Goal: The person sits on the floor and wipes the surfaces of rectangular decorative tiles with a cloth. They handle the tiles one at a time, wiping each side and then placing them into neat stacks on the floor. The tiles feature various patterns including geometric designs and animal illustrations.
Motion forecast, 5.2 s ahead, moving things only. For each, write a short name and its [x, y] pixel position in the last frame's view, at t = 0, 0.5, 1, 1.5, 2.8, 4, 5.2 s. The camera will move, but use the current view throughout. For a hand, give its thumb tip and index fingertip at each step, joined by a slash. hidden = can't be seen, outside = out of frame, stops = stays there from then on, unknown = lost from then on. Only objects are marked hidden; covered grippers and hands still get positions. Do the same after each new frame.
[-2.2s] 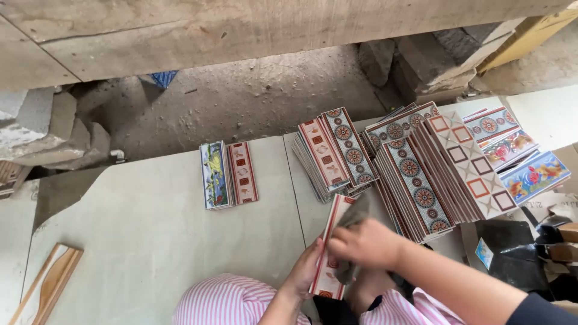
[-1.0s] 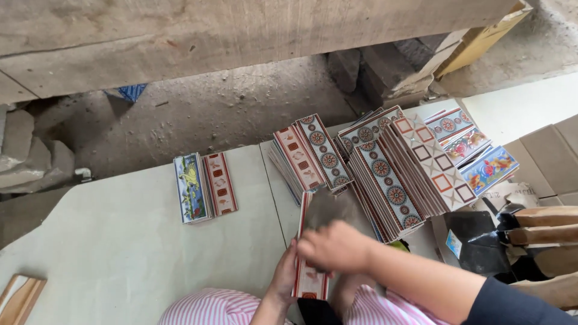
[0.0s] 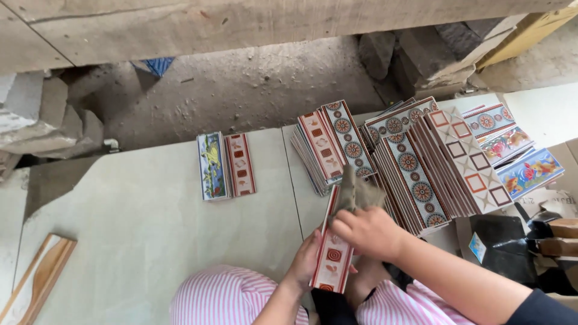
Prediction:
gray wiping cloth: [356, 199] [426, 203] [470, 198] [460, 199] [409, 187] [255, 215] hidden
pink tile with red squares: [336, 241] [380, 208] [416, 214] [415, 223] [347, 217] [238, 165] [239, 166]
left hand: [318, 231]/[346, 239] [382, 204]/[395, 200] [436, 205]/[439, 197] [420, 211]/[430, 218] [343, 206]/[359, 196] [235, 189]/[243, 189] [270, 192]/[272, 189]
right hand: [335, 233]/[341, 226] [396, 234]/[397, 233] [469, 188]/[470, 196] [446, 190]/[455, 186] [423, 145]/[409, 165] [237, 180]/[244, 187] [319, 151]/[341, 141]

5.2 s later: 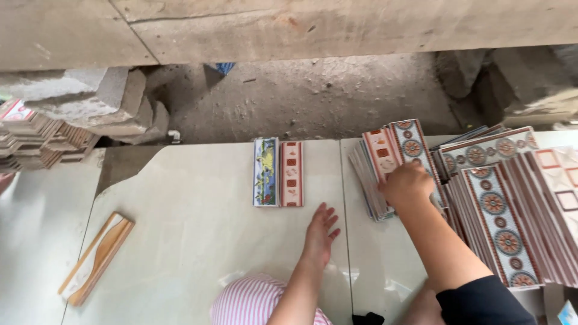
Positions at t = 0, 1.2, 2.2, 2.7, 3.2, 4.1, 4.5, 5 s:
gray wiping cloth: hidden outside outside outside outside outside [520, 298] [526, 306]
pink tile with red squares: [386, 162] [469, 262] [522, 298] [497, 316] [502, 314] [462, 257] [446, 246] [445, 251]
left hand: [323, 208]/[323, 204] [482, 276]/[522, 277] [558, 305]/[531, 248] [538, 316]/[532, 280] outside/[527, 288] [463, 261]/[488, 263] [438, 250]/[472, 254] [434, 253]/[475, 256]
right hand: [384, 174]/[412, 167] outside outside outside outside outside/[522, 320] [457, 324]/[448, 317] outside

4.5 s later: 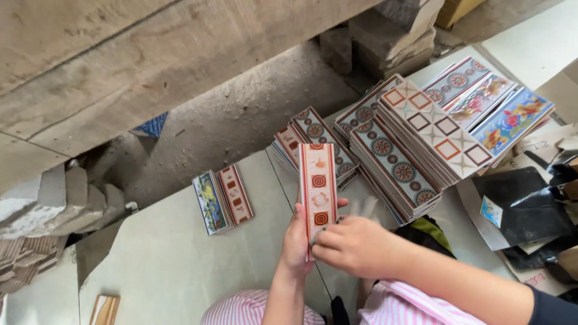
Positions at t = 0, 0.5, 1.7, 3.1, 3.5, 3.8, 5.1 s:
gray wiping cloth: [359, 213] [358, 217] [357, 210] [319, 202] [323, 154] hidden [327, 258]
pink tile with red squares: [319, 199] [326, 203] [339, 223] [344, 225] [360, 235] [365, 239] [254, 211]
left hand: [296, 205]/[332, 196] [304, 209]/[340, 197] [317, 223]/[339, 212] [324, 219]/[360, 225] [339, 218]/[360, 224] [347, 230]/[373, 222] [230, 219]/[253, 201]
right hand: [322, 253]/[318, 251] [327, 272]/[329, 260] [333, 253]/[331, 247] [341, 245]/[332, 226] [330, 217]/[321, 176] [354, 190]/[361, 192] [274, 248]/[288, 238]

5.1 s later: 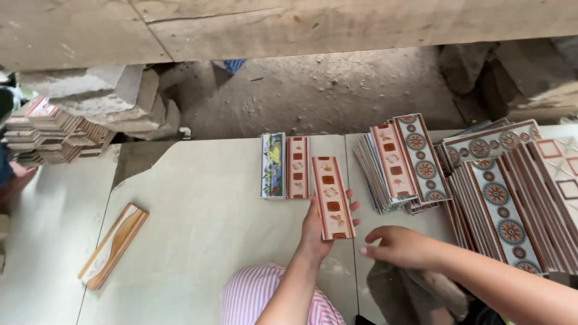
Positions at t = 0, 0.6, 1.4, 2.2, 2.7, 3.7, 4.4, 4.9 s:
gray wiping cloth: [417, 287] [322, 225] [313, 216] [396, 204] [421, 223] hidden hidden hidden
pink tile with red squares: [331, 196] [310, 165] [298, 167] stops
pink tile with red squares: [393, 162] [393, 162] [393, 162] [393, 156] [394, 185] [490, 270] [470, 269] [460, 267]
left hand: [313, 195]/[341, 187] [285, 189]/[287, 183] [291, 194]/[293, 199] [324, 199]/[325, 198] [359, 219]/[358, 202] [474, 247]/[501, 246] [451, 239]/[484, 286] [438, 243]/[474, 282]
right hand: [360, 249]/[367, 242] [317, 192]/[315, 194] [307, 193]/[313, 196] [387, 185]/[421, 175] [401, 210]/[436, 218] [511, 192]/[517, 211] [481, 250]/[497, 262] [464, 242]/[480, 255]

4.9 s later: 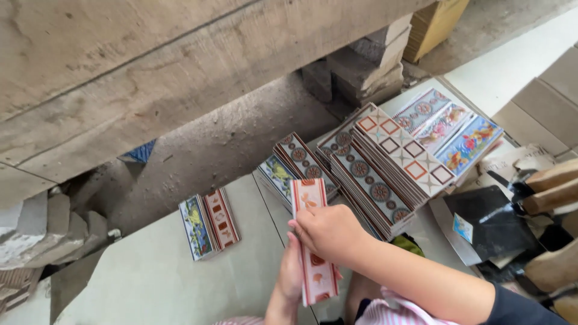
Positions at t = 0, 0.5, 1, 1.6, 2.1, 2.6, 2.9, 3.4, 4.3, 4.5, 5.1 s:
gray wiping cloth: hidden hidden [354, 200] [335, 200] [326, 215] [317, 230] [325, 220] [338, 203] [325, 241] [342, 206] [324, 235]
pink tile with red squares: [313, 242] [311, 242] [313, 260] [310, 262] [310, 245] [297, 229] [315, 241] [311, 254] [291, 244] [305, 261] [310, 260]
left hand: [290, 232]/[334, 248] [291, 235]/[332, 250] [290, 250]/[356, 264] [290, 252]/[341, 255] [289, 237]/[331, 239] [280, 228]/[311, 210] [300, 235]/[334, 224] [303, 244]/[314, 239] [290, 244]/[302, 223] [299, 259]/[316, 242] [301, 259]/[327, 246]
right hand: [294, 224]/[310, 227] [293, 224]/[311, 225] [359, 176]/[358, 174] [321, 229]/[315, 225] [302, 238]/[298, 237] [302, 277]/[300, 277] [303, 227]/[306, 225] [296, 245]/[299, 234] [311, 289]/[308, 285] [303, 240]/[310, 230] [308, 285]/[315, 275]

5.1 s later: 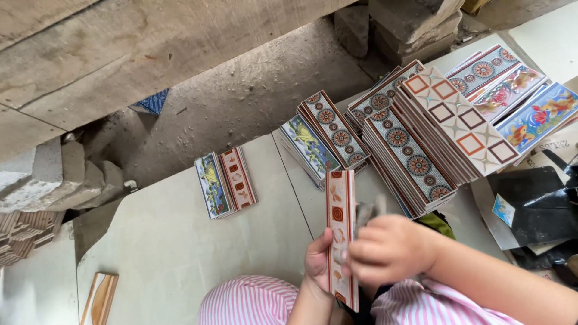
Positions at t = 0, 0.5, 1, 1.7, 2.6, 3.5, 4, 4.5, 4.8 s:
gray wiping cloth: [368, 215] [358, 194] [348, 218] [282, 239] [267, 221] [318, 187] [321, 196] [331, 277] [325, 269]
pink tile with red squares: [341, 237] [343, 249] [331, 234] [250, 209] [237, 180] stops
blue tile with yellow swans: [310, 146] [310, 146] [310, 146] [310, 146] [310, 146] [304, 147] [296, 153] [301, 221] [305, 217]
left hand: [328, 233]/[358, 221] [332, 242]/[355, 221] [318, 228]/[342, 226] [245, 208]/[248, 200] [242, 212]/[248, 206] [307, 211]/[309, 198] [297, 204]/[305, 194] [280, 234]/[312, 205] [286, 242]/[327, 231]
right hand: [346, 270]/[354, 259] [358, 208]/[357, 197] [336, 263]/[335, 259] [253, 235]/[266, 242] [247, 198]/[255, 194] [305, 179]/[326, 142] [296, 186]/[325, 178] [327, 299]/[344, 237] [314, 242]/[325, 214]

